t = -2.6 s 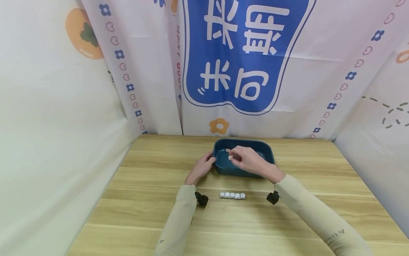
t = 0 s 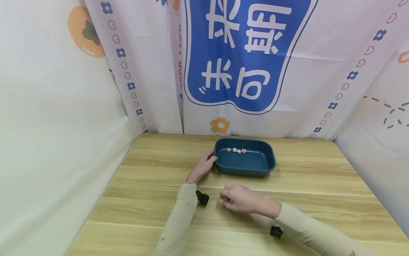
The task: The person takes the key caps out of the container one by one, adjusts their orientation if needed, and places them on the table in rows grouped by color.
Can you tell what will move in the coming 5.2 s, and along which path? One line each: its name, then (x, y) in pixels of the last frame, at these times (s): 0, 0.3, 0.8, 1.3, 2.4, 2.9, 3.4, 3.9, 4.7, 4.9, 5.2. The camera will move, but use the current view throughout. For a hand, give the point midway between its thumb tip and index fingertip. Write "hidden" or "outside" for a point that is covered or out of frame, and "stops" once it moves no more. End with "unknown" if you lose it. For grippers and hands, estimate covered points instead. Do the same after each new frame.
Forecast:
right hand: (217, 202) (217, 203) (219, 206) (219, 206) (224, 164) (223, 155) (224, 152) (222, 148) (220, 149) stops

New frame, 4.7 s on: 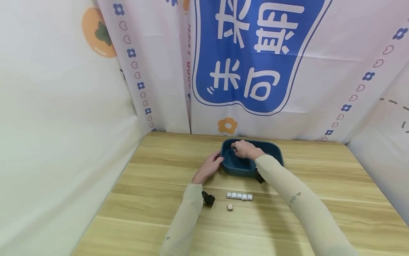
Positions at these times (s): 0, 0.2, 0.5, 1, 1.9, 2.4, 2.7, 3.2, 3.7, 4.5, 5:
pale pink key cap: (235, 150) (234, 150) hidden hidden hidden (239, 147) (240, 148) (247, 151) (249, 156) (246, 168) (246, 178)
right hand: (227, 150) (227, 150) (228, 152) (228, 152) (228, 149) (230, 149) (231, 149) (235, 151) (238, 158) (238, 169) (239, 179)

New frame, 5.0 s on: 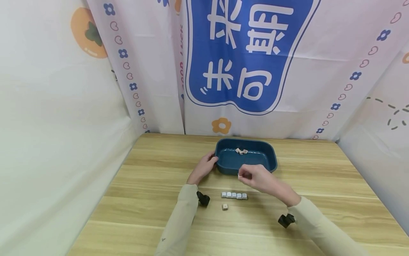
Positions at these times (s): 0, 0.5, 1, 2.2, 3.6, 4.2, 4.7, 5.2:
pale pink key cap: (240, 177) (237, 188) (233, 202) (230, 206) stops
right hand: (233, 178) (230, 189) (226, 203) (225, 208) (230, 167) (234, 157) (234, 154) (234, 152)

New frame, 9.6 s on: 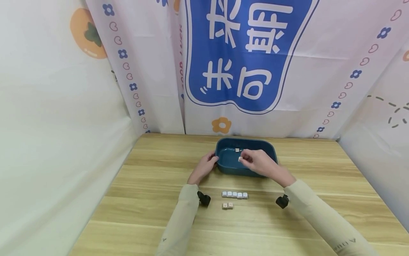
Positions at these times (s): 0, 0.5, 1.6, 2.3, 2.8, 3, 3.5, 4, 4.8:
pale pink key cap: (240, 159) (241, 163) (237, 187) (235, 201) (235, 204) stops
right hand: (234, 160) (235, 164) (231, 188) (229, 202) (228, 205) (228, 205) (228, 206) (232, 192) (236, 166)

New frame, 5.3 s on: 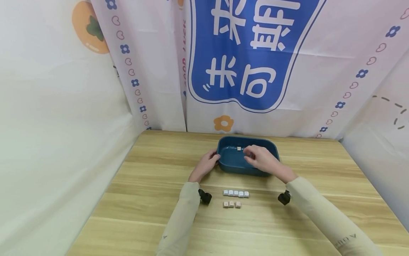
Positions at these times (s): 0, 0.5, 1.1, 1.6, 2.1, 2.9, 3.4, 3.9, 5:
pale pink key cap: (239, 149) (239, 149) (239, 149) (239, 149) (239, 149) (241, 147) (242, 147) (243, 150) (244, 161)
right hand: (238, 156) (239, 151) (235, 150) (233, 149) (232, 149) (233, 148) (234, 148) (234, 151) (237, 162)

